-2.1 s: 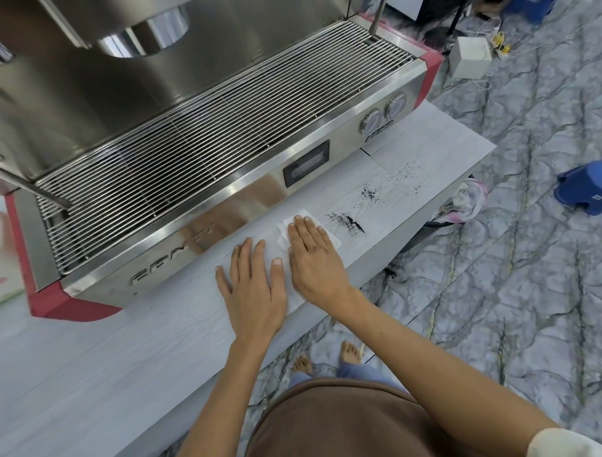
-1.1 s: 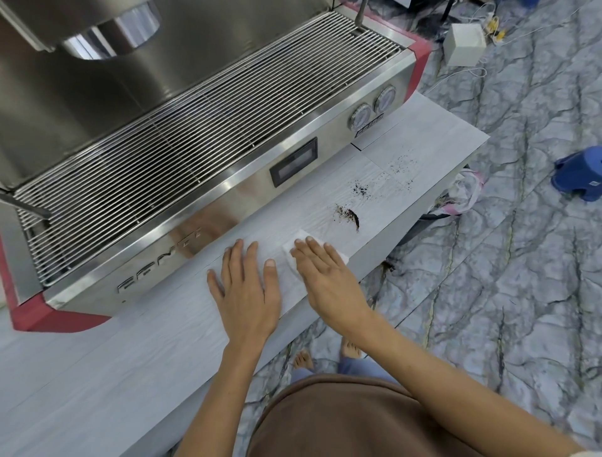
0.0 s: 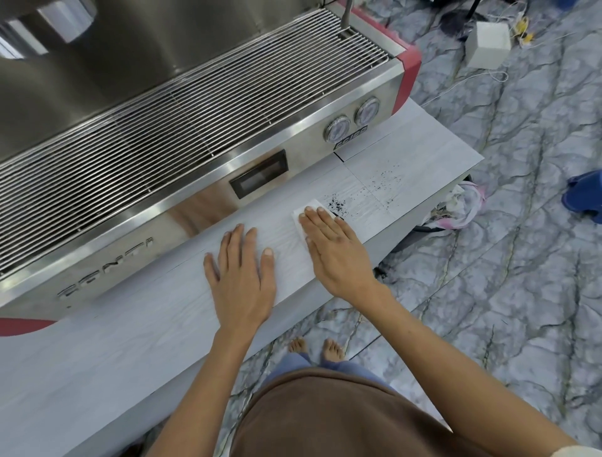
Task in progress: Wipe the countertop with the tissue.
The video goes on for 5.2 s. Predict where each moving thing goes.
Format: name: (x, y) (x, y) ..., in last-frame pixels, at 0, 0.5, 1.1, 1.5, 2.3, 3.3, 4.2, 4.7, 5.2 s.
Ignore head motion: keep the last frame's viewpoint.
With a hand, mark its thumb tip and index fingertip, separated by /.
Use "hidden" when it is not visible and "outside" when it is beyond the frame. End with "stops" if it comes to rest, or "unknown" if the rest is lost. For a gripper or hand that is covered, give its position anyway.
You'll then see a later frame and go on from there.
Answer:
white folded tissue: (311, 218) (324, 206) (292, 236) (294, 227) (327, 208) (327, 199) (323, 205) (336, 201) (316, 226)
dark coffee grounds: (333, 218) (346, 202) (344, 205) (344, 205) (342, 200) (353, 204) (358, 206) (363, 201) (363, 203)
left hand: (263, 251)/(251, 229) (264, 253)/(252, 230) (265, 239)/(259, 216) (265, 241)/(258, 216) (266, 240)/(259, 217) (266, 240)/(259, 217) (266, 240)/(259, 218) (268, 241)/(260, 217) (271, 241)/(262, 218)
right hand: (313, 237)/(306, 215) (331, 225)/(323, 202) (300, 256)/(291, 233) (300, 247)/(291, 222) (334, 221)/(324, 199) (330, 219)/(327, 192) (322, 224)/(322, 200) (339, 216)/(333, 196) (324, 248)/(312, 226)

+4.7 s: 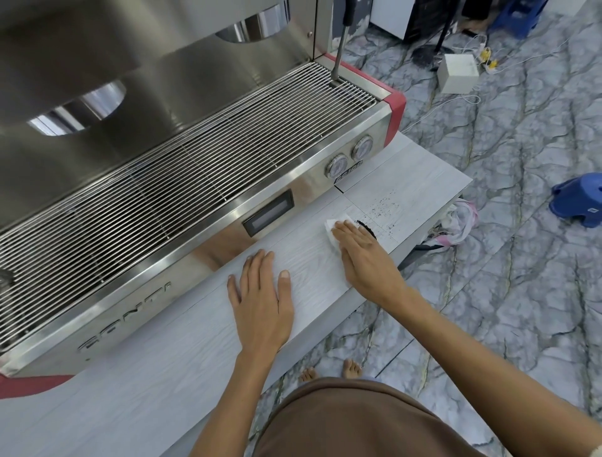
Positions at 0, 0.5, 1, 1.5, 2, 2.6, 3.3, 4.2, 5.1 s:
white folded tissue: (340, 231) (324, 256) (347, 240) (351, 236) (326, 249) (349, 224) (354, 219) (353, 221) (329, 241)
dark coffee grounds: (367, 229) (367, 231) (368, 226) (374, 226) (374, 226) (380, 220) (391, 213) (401, 204) (401, 204)
left hand: (280, 275)/(270, 252) (283, 275)/(272, 253) (313, 262)/(295, 243) (313, 256)/(292, 237) (302, 255)/(288, 239) (306, 258)/(291, 240) stops
right hand: (346, 245)/(337, 227) (334, 278)/(320, 256) (351, 261)/(346, 235) (365, 255)/(350, 237) (330, 268)/(323, 245) (347, 240)/(348, 216) (365, 235)/(353, 217) (357, 240)/(351, 216) (340, 261)/(324, 238)

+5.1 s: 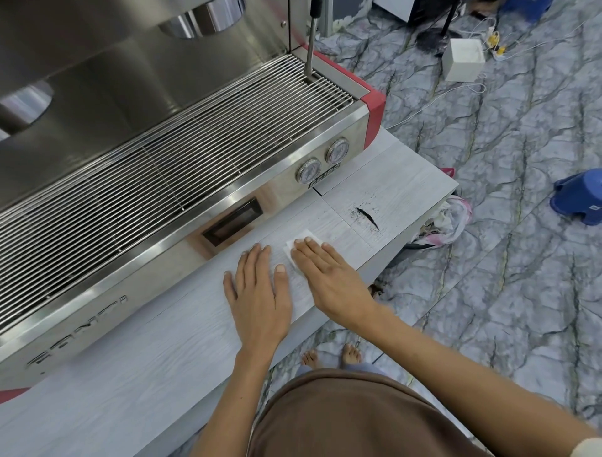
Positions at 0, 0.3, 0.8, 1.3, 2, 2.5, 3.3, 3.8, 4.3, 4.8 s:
white folded tissue: (302, 249) (303, 229) (339, 211) (321, 240) (352, 218) (367, 203) (340, 217) (363, 198) (349, 217) (354, 202)
dark coffee grounds: (367, 217) (367, 217) (368, 217) (369, 215) (373, 209) (387, 197) stops
left hand: (276, 268)/(265, 246) (276, 268)/(266, 247) (277, 268)/(268, 248) (280, 269)/(269, 249) (315, 251)/(296, 231) (329, 238)/(310, 221) (323, 238)/(304, 223) (327, 241)/(305, 221) stops
right hand: (313, 270)/(297, 246) (307, 250)/(298, 221) (347, 233)/(336, 205) (330, 261)/(316, 239) (359, 240)/(345, 219) (382, 221)/(365, 203) (341, 239)/(334, 216) (366, 217)/(358, 196) (362, 240)/(345, 217) (360, 225)/(349, 198)

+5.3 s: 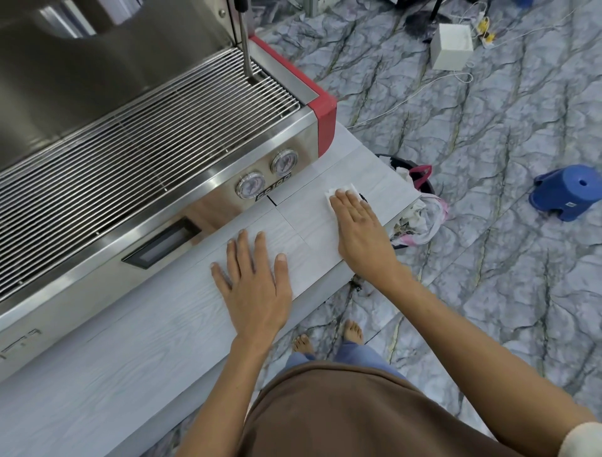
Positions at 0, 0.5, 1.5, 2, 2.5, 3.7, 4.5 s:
white folded tissue: (342, 199) (324, 216) (358, 193) (364, 190) (342, 212) (345, 207) (366, 176)
dark coffee grounds: (363, 198) (373, 195) (379, 187) (387, 182) (388, 182) (388, 182) (391, 172)
left hand: (277, 258)/(258, 234) (287, 240)/(274, 221) (295, 233)/(281, 216) (306, 232)/(290, 215) (309, 228)/(291, 211) (314, 222)/(298, 202) (340, 203)/(319, 181)
right hand: (350, 221)/(338, 194) (338, 239)/(321, 212) (363, 211)/(352, 191) (375, 206)/(360, 187) (351, 235)/(336, 211) (353, 228)/(340, 206) (369, 198)/(356, 175)

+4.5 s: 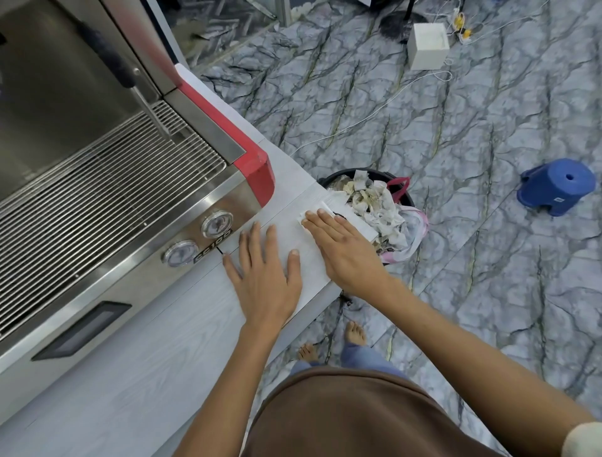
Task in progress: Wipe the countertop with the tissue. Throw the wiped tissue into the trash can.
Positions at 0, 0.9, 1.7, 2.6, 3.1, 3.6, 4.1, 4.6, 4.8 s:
white folded tissue: (317, 219) (339, 193) (338, 210) (380, 206) hidden hidden hidden hidden hidden
left hand: (290, 252)/(269, 227) (304, 232)/(283, 211) (302, 243)/(282, 220) (387, 198)/(371, 185) (397, 188)/(381, 181) (372, 219)/(361, 215) (375, 241)/(364, 234) (380, 291)/(369, 279) (370, 329)/(358, 314)
right hand: (322, 242)/(307, 218) (371, 203)/(349, 177) (348, 237)/(331, 211) (418, 195)/(406, 179) (425, 179)/(415, 174) (396, 204)/(389, 201) (396, 225)/(394, 216) (404, 274)/(402, 259) (408, 305)/(407, 286)

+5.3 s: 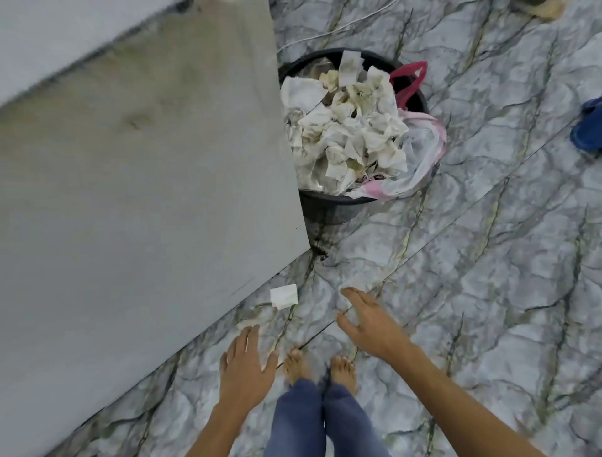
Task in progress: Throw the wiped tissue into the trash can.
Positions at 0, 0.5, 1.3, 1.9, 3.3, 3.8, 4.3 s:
white folded tissue: (283, 297) (283, 297) (280, 298) (279, 301) (332, 297) (424, 187) (395, 90)
left hand: (272, 350)/(254, 324) (275, 325)/(261, 309) (277, 314)/(261, 303) (276, 314)/(261, 303) (283, 315)/(271, 292) (390, 227)/(361, 182) (371, 126)/(350, 107)
right hand: (338, 313)/(344, 287) (302, 313)/(301, 296) (285, 307)/(285, 292) (291, 301)/(287, 297) (345, 301)/(345, 292) (434, 202)/(436, 192) (408, 99)/(404, 90)

